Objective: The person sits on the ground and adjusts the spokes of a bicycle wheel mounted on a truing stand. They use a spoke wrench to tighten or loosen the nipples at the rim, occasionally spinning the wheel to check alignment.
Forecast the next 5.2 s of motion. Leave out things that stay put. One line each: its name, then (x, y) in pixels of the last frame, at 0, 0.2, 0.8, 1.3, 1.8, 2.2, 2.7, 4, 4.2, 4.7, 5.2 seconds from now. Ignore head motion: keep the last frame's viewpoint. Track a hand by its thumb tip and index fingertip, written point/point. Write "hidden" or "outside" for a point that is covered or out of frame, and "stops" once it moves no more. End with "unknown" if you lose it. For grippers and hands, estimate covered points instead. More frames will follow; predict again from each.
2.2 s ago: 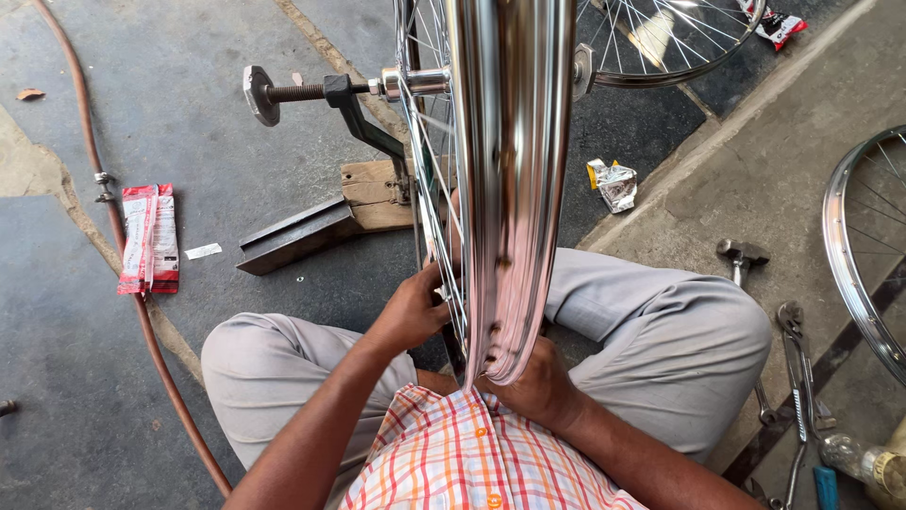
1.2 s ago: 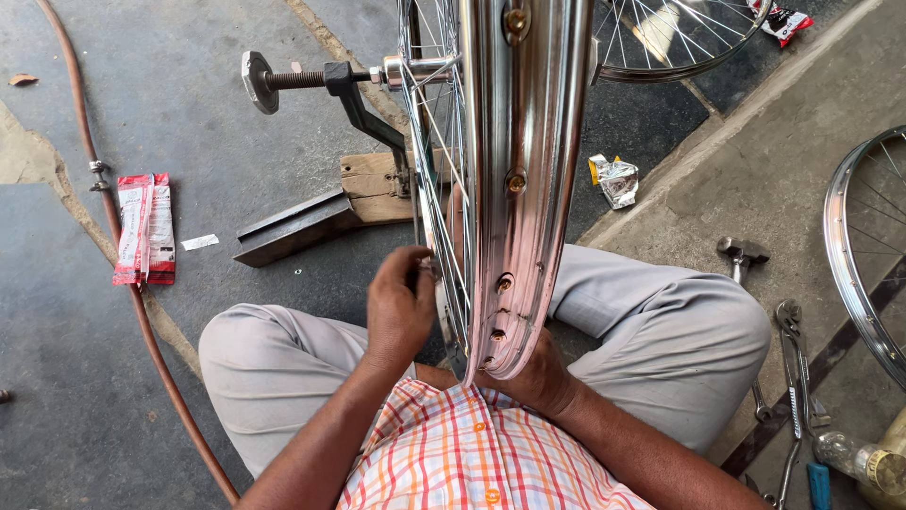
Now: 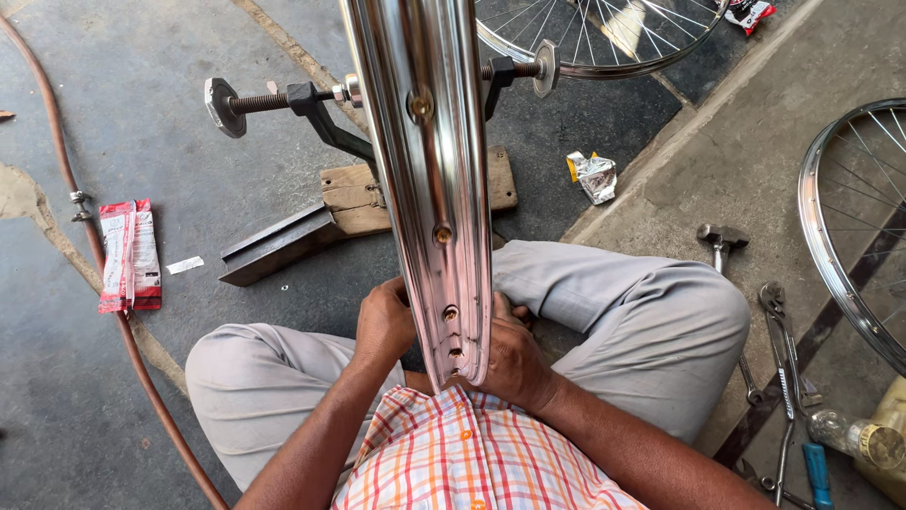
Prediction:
chrome spoked bicycle wheel: (433, 184) (448, 184) (446, 180) (457, 180) (470, 180) (451, 181) (445, 175) (462, 174) (459, 175) (451, 175) (447, 180)
small round metal spoke wrench: (419, 293) (420, 294) (400, 269) (416, 281) (424, 293) (407, 263) (416, 281) (426, 295) (433, 325) (421, 301) (417, 298)
left hand: (431, 299)/(419, 293) (430, 304)/(424, 289) (396, 270)/(399, 256) (419, 285)/(419, 276) (433, 305)/(436, 295) (403, 271)/(405, 258) (428, 290)/(426, 276) (435, 306)/(439, 270) (434, 327)/(458, 307) (438, 312)/(432, 289) (428, 295)/(435, 277)

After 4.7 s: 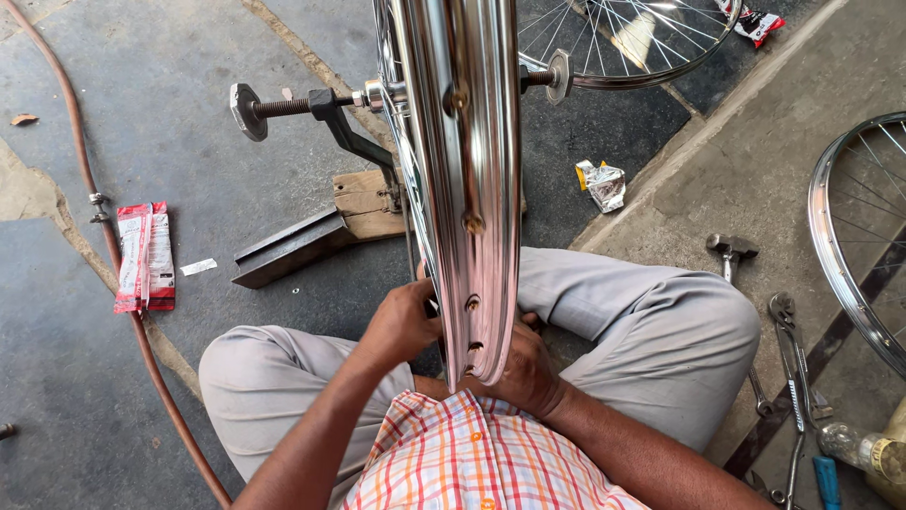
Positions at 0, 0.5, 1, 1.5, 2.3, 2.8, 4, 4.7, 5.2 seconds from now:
chrome spoked bicycle wheel: (464, 184) (460, 188) (445, 187) (455, 188) (456, 189) (459, 191) (493, 199) stops
small round metal spoke wrench: (432, 307) (427, 305) (423, 302) (418, 300) (420, 279) (423, 287) (412, 280) (433, 308) (426, 294)
left hand: (449, 319)/(442, 296) (438, 301)/(446, 284) (424, 294)/(423, 288) (437, 299)/(432, 290) (422, 282)/(429, 269) (429, 292)/(423, 286) (409, 277)/(408, 265) (434, 307)/(449, 299) (442, 308)/(435, 295)
right hand: (464, 374)/(474, 345) (459, 376)/(465, 343) (463, 363)/(467, 341) (469, 354)/(471, 332) (469, 358)/(471, 344) (461, 381)/(472, 354) (453, 386)/(460, 346) (460, 386)/(463, 360) (463, 387)/(473, 347)

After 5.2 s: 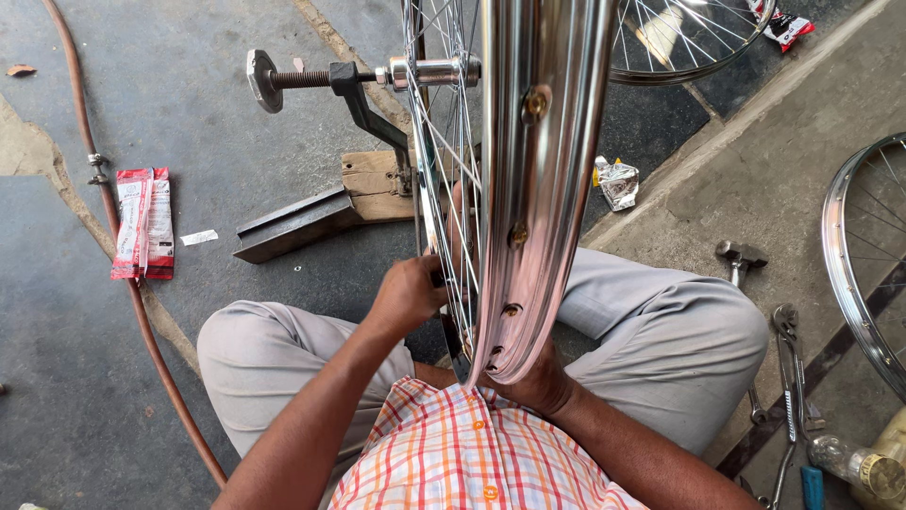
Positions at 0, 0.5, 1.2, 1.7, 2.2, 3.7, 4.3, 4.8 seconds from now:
chrome spoked bicycle wheel: (518, 184) (519, 187) (511, 189) (529, 189) stops
small round metal spoke wrench: (437, 279) (448, 296) (440, 285) (435, 278) (373, 293) (417, 275) (435, 281) (443, 297)
left hand: (452, 294)/(446, 281) (452, 293)/(467, 279) (449, 303)/(453, 284) (447, 274)/(447, 262) (369, 287)/(369, 279) (413, 277)/(411, 261) (441, 292)/(435, 269) (445, 300)/(454, 289)
right hand: (472, 374)/(484, 335) (470, 373)/(477, 350) (474, 370)/(482, 341) (476, 346)/(479, 327) (521, 421)/(538, 382) (470, 371)/(465, 337) stops

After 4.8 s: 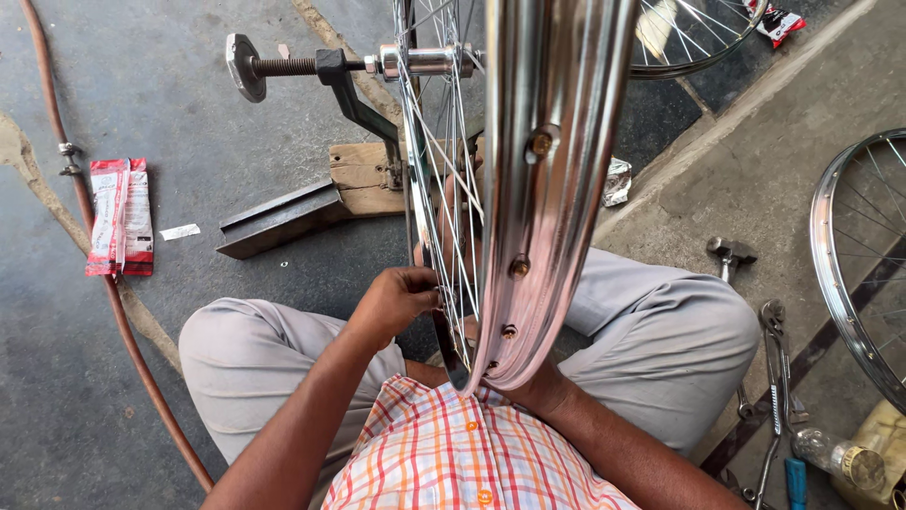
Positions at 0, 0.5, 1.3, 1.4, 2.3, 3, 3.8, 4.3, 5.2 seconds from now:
chrome spoked bicycle wheel: (527, 184) (520, 186) (516, 186) (517, 187) (518, 185) (510, 183) (521, 183) (510, 180) (478, 200)
small round metal spoke wrench: (437, 295) (424, 267) (425, 270) (426, 271) (431, 281) (426, 264) (444, 298) hidden hidden
left hand: (439, 298)/(449, 287) (427, 271)/(428, 256) (429, 275)/(421, 269) (430, 277)/(422, 268) (432, 284)/(445, 267) (433, 274)/(436, 260) (448, 303)/(462, 298) (455, 287)/(441, 266) (457, 397)/(459, 376)
right hand: (467, 366)/(466, 334) (469, 369)/(472, 337) (467, 371)/(470, 341) (468, 371)/(472, 341) (462, 373)/(465, 332) (465, 372)/(472, 348) (477, 377)/(485, 354) (474, 377)/(484, 352) (475, 412)/(474, 382)

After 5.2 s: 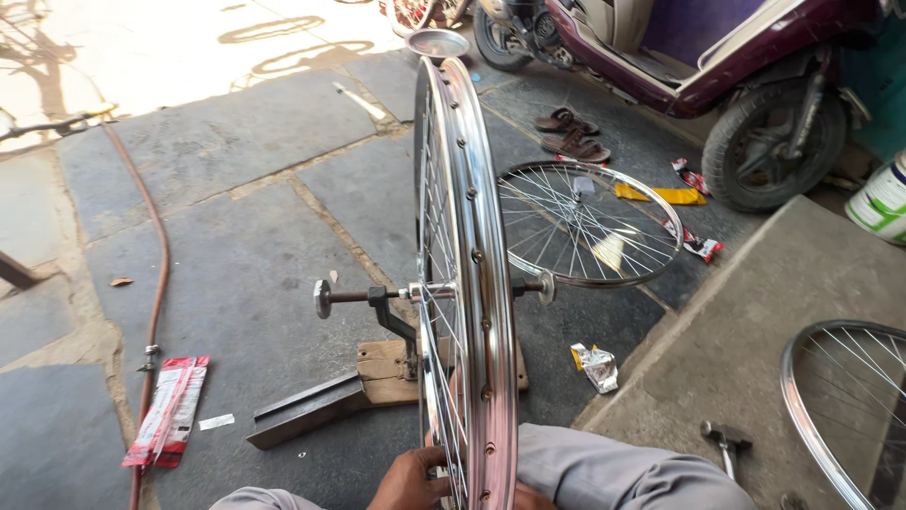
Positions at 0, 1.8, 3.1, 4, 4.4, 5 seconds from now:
chrome spoked bicycle wheel: (470, 283) (452, 224) (522, 239) (547, 248) (545, 252) (536, 252)
left hand: (456, 483)/(458, 461) (454, 462)/(453, 437) (463, 416)/(461, 400) (475, 449)/(469, 428) (476, 451)/(468, 429) (444, 386)/(440, 376)
right hand: (465, 487)/(464, 455) (486, 399)/(488, 392) (485, 343)/(489, 334) (458, 346)/(461, 337) (453, 357)/(457, 340) (469, 361)/(470, 339)

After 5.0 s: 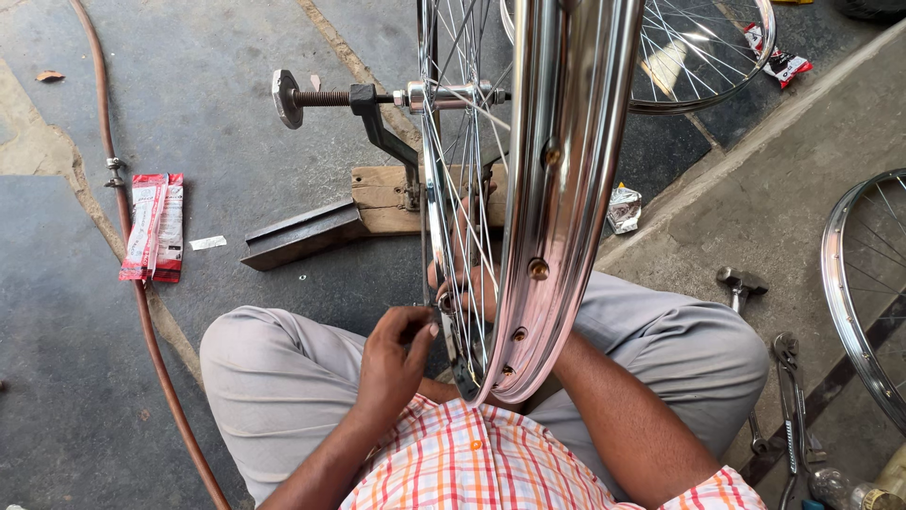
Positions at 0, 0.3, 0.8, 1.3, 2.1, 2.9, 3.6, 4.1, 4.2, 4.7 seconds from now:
chrome spoked bicycle wheel: (538, 191) (529, 192) (529, 196) (515, 197) (523, 192) (520, 194) (526, 198) (530, 199) (530, 199) (512, 200)
small round metal spoke wrench: hidden (444, 297) (452, 327) (437, 296) (441, 292) (420, 266) (435, 284) (439, 286) (440, 286) (438, 297)
left hand: (433, 327)/(429, 317) (451, 299)/(446, 286) (443, 321)/(460, 311) (446, 302)/(438, 282) (448, 298)/(444, 277) (422, 264)/(420, 250) (448, 293)/(452, 278) (449, 294)/(457, 284) (446, 288)/(454, 275) (438, 296)/(441, 286)
right hand: (460, 302)/(462, 280) (475, 305)/(475, 281) (485, 396)/(487, 384) (473, 382)/(475, 348) (477, 387)/(482, 366) (475, 386)/(479, 361) (471, 388)/(479, 351) (469, 387)/(480, 349) (469, 386)/(480, 348) (481, 381)/(486, 363)

